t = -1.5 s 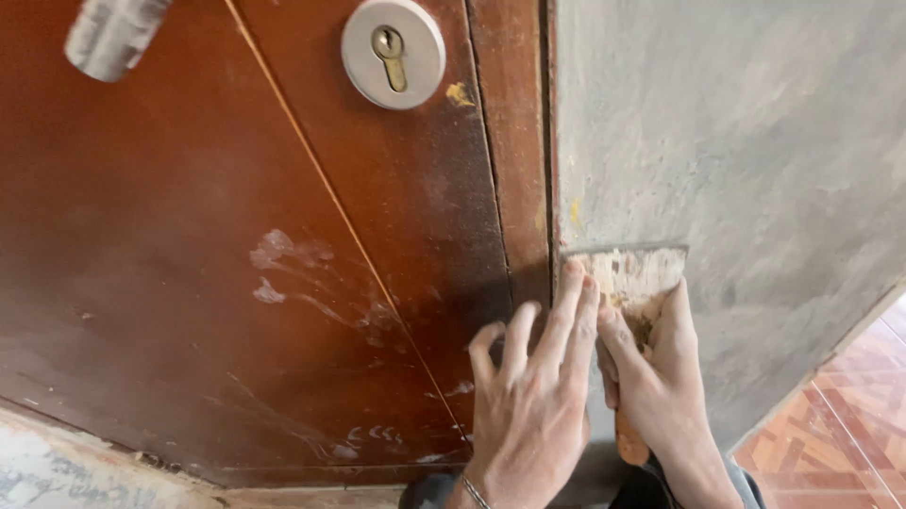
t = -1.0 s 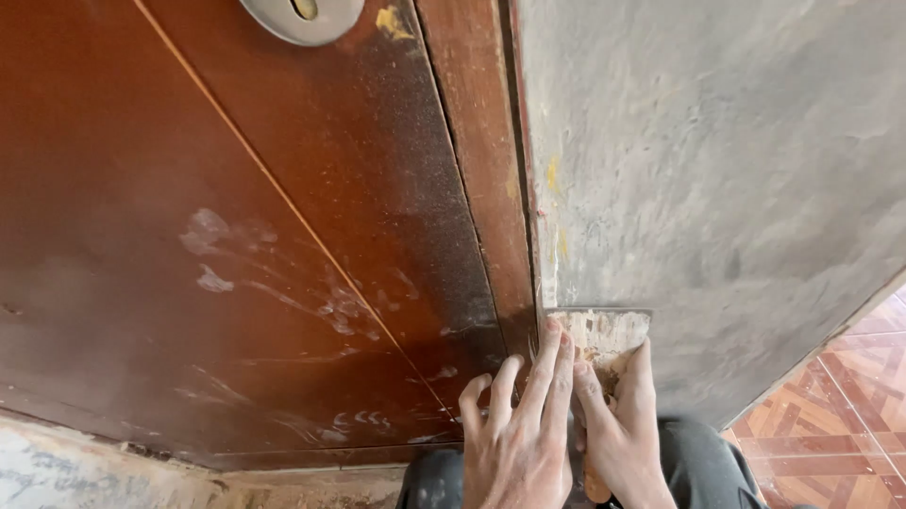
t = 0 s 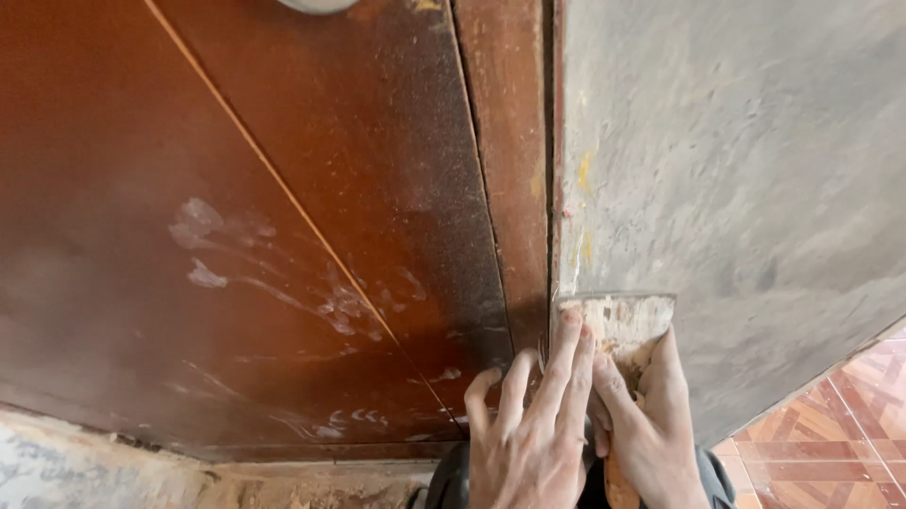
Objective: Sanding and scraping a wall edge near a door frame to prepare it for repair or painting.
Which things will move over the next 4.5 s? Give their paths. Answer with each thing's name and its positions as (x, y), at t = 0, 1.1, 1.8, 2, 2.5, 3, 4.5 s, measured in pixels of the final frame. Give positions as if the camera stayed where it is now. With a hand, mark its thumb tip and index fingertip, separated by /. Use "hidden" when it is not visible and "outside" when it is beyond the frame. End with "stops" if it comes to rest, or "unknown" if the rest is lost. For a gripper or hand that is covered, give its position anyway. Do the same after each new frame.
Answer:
wide metal scraper with wooden handle: (620, 352) (625, 345) (626, 350) (630, 351) (631, 350) (636, 347) (646, 342)
left hand: (558, 413)/(576, 338) (560, 406)/(578, 332) (563, 409)/(582, 334) (562, 411)/(580, 335) (567, 407)/(584, 331) (564, 407)/(588, 321) (568, 400)/(594, 317)
right hand: (599, 355)/(621, 307) (599, 348)/(622, 306) (603, 356)/(637, 302) (603, 359)/(638, 303) (606, 352)/(636, 299) (607, 348)/(634, 300) (616, 341)/(641, 299)

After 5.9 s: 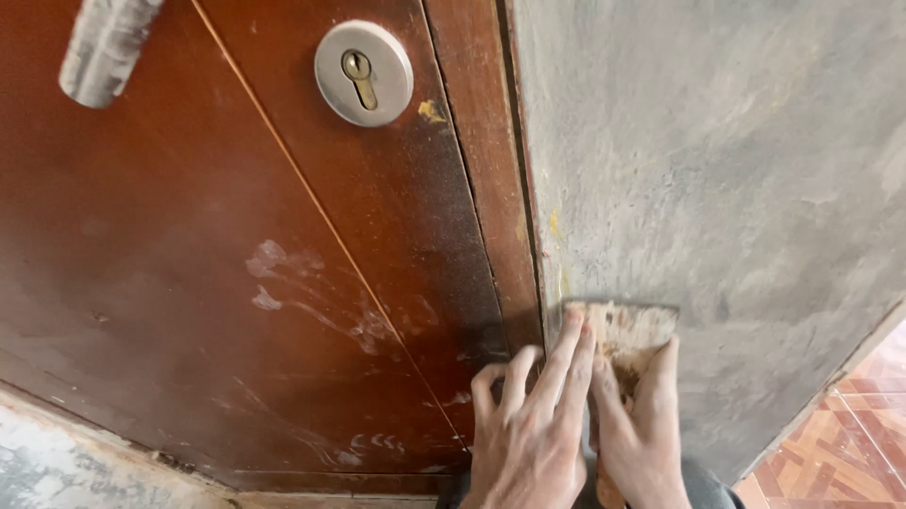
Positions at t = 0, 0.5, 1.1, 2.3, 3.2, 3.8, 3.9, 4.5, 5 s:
wide metal scraper with wooden handle: (623, 361) (607, 396) (648, 444) (576, 378) (581, 384) (580, 378) (579, 376) (585, 387) (554, 404)
left hand: (556, 413)/(578, 337) (543, 422)/(542, 346) (533, 318)/(515, 307) (539, 426)/(537, 376) (538, 419)/(546, 375) (540, 416)/(547, 371) (539, 411)/(547, 370) (549, 418)/(550, 375) (544, 430)/(548, 403)
right hand: (599, 361)/(622, 322) (586, 399)/(613, 361) (620, 450)/(652, 426) (565, 381)/(579, 350) (571, 381)/(589, 352) (567, 378)/(590, 339) (567, 377)/(589, 337) (572, 389)/(592, 348) (556, 425)/(584, 394)

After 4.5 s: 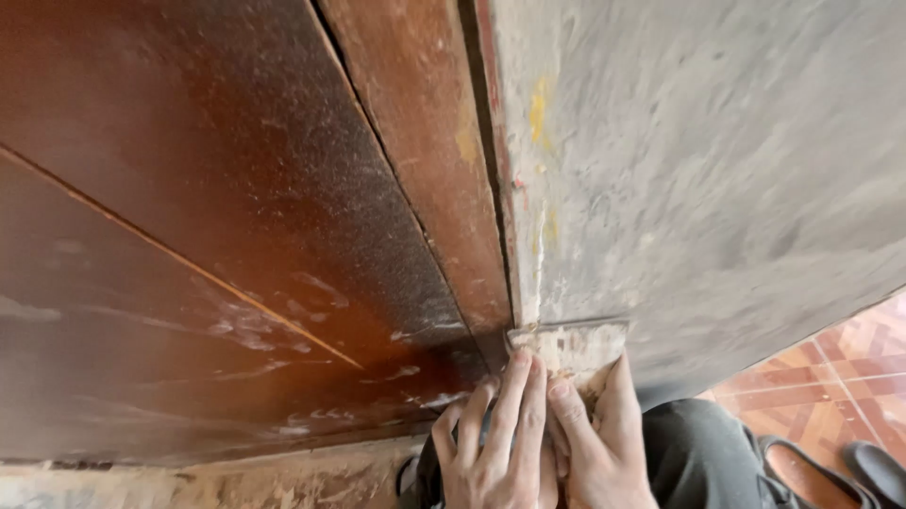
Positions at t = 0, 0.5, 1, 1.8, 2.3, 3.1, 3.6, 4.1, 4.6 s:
wide metal scraper with wooden handle: (575, 376) (534, 394) (589, 377) (596, 374) (595, 392) (600, 407) (609, 415) (646, 411) (644, 413)
left hand: (530, 422)/(529, 368) (523, 430)/(527, 396) (532, 430)/(541, 382) (527, 435)/(544, 368) (529, 446)/(543, 379) (544, 470)/(548, 397) (565, 472)/(555, 401) (550, 459)/(548, 373) (544, 443)/(536, 372)
right hand: (558, 381)/(579, 320) (538, 417)/(569, 374) (572, 384)/(594, 320) (576, 388)/(604, 321) (574, 394)/(608, 322) (580, 416)/(611, 349) (585, 416)/(616, 353) (618, 407)/(668, 345) (609, 421)/(651, 369)

